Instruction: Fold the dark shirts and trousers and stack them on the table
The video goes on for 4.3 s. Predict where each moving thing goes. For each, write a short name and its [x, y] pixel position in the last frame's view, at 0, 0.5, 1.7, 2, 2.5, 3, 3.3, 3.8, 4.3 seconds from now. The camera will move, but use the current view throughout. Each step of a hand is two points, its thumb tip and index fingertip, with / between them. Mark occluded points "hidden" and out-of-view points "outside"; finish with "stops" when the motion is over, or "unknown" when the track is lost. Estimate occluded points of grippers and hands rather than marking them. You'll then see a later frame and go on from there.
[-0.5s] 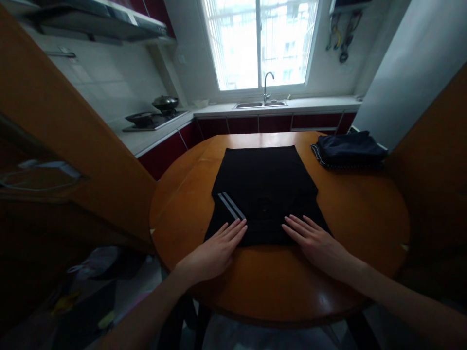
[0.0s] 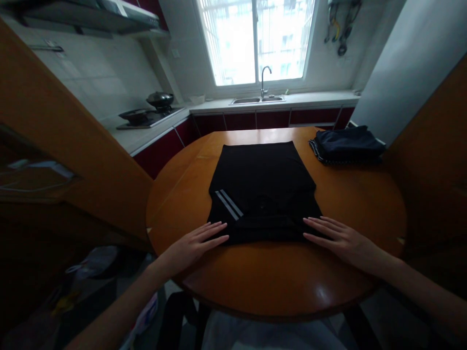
black T-shirt with grey stripes: [263, 193] [263, 193] [263, 185] [262, 182] stops
left hand: [207, 242]/[229, 238] [206, 246]/[219, 241] [224, 183]/[222, 188] [226, 180]/[225, 182] [225, 177]/[224, 178] [225, 174]/[225, 175] [235, 174]/[236, 165] [233, 188]/[232, 178] [213, 208]/[224, 203]
right hand: [327, 239]/[306, 236] [328, 239]/[311, 237] [299, 180]/[303, 183] [294, 177]/[298, 179] [296, 172]/[298, 174] [297, 169]/[298, 171] [285, 169]/[284, 162] [289, 180]/[292, 171] [315, 202]/[304, 201]

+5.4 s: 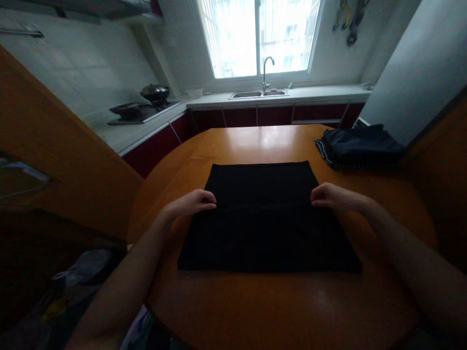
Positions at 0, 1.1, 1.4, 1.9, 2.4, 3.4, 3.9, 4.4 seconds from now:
left hand: [217, 207]/[215, 208] [260, 231]/[266, 206] [239, 219]/[240, 199] [237, 243]/[244, 219] [204, 249]/[210, 223] [216, 197]/[212, 199] [253, 227]/[260, 206] [229, 238]/[236, 214]
right hand: [311, 207]/[316, 208] [265, 229]/[258, 206] [289, 214]/[285, 196] [289, 244]/[281, 217] [329, 239]/[321, 219] [309, 195]/[311, 197] [273, 222]/[267, 201] [303, 227]/[296, 204]

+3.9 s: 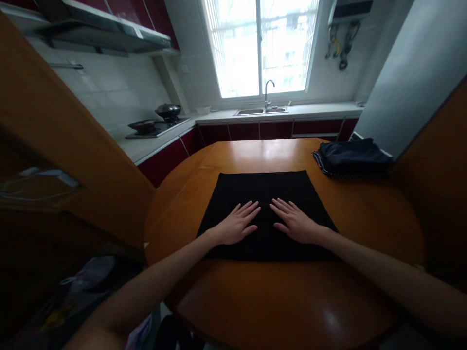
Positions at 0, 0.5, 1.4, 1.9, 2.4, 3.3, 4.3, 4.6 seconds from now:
black T-shirt with grey stripes: [266, 215] [266, 215] [267, 224] [268, 218] [268, 220] [269, 230] stops
left hand: [257, 228]/[262, 209] [235, 237]/[241, 216] [223, 175]/[220, 175] [217, 174]/[216, 171] [201, 185]/[202, 185] [185, 249]/[190, 248] [198, 225]/[207, 216] [268, 216]/[270, 201]
right hand: [275, 224]/[269, 205] [301, 228]/[295, 207] [301, 172]/[304, 171] [306, 169]/[309, 170] [328, 187]/[331, 187] [358, 251]/[351, 252] [346, 222]/[333, 217] [270, 212]/[268, 198]

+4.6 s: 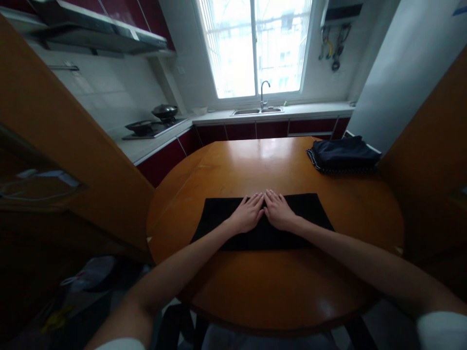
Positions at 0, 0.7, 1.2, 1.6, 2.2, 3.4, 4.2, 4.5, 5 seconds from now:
black T-shirt with grey stripes: [263, 226] [263, 226] [262, 222] [260, 208] [262, 208] [262, 208] [271, 205] [272, 205] [261, 207]
left hand: [263, 209]/[265, 196] [225, 210]/[221, 197] [221, 201]/[216, 201] [223, 191]/[222, 189] [268, 203]/[267, 190] [288, 243]/[299, 221] [269, 207]/[271, 195] stops
right hand: [266, 206]/[263, 194] [298, 204]/[303, 192] [301, 197]/[307, 198] [299, 185]/[300, 185] [269, 201]/[265, 190] [302, 187]/[302, 178] [301, 191]/[302, 188] [308, 197]/[307, 195] [303, 186]/[300, 182]

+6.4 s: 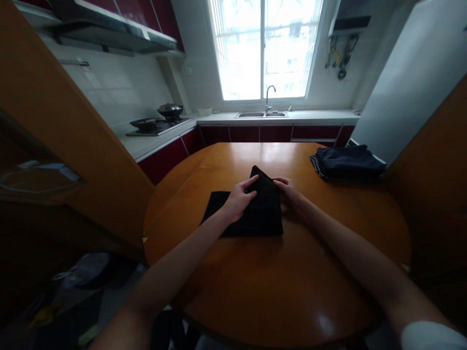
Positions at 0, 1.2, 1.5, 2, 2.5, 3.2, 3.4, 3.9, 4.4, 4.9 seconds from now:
black T-shirt with grey stripes: [252, 209] [233, 213] stops
left hand: [260, 194]/[259, 175] [210, 211]/[205, 218] [209, 213]/[206, 218] [212, 206]/[207, 212] [204, 216]/[204, 211] [241, 205]/[240, 193] [240, 204]/[238, 193] [233, 200]/[233, 191] [240, 207]/[240, 196] [248, 258]/[257, 229]
right hand: [273, 182]/[270, 182] [244, 189]/[245, 190] [244, 189]/[245, 192] [244, 190]/[246, 193] [243, 189]/[245, 192] [247, 185]/[249, 189] [258, 179]/[257, 181] [241, 242]/[239, 217] [245, 195]/[242, 190] [259, 184]/[257, 181]

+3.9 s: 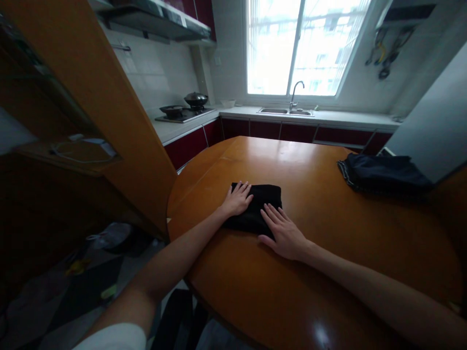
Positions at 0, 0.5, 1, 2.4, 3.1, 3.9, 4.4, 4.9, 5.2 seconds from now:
black T-shirt with grey stripes: [255, 210] [255, 210] [255, 210] [251, 207] [254, 200] [389, 174] [403, 152] [382, 166] [380, 159]
left hand: [253, 195]/[253, 185] [260, 202]/[260, 191] [268, 256]/[279, 228] [241, 184]/[236, 184] [237, 183]/[235, 176] [351, 157]/[348, 150] [371, 132]/[369, 126] unknown
right hand: [260, 238]/[259, 212] [265, 191]/[262, 185] [281, 182]/[278, 179] [268, 190]/[275, 186] [274, 185]/[275, 176] [422, 172]/[428, 166] [434, 138]/[438, 137] [401, 152]/[408, 153] [387, 156]/[391, 150]

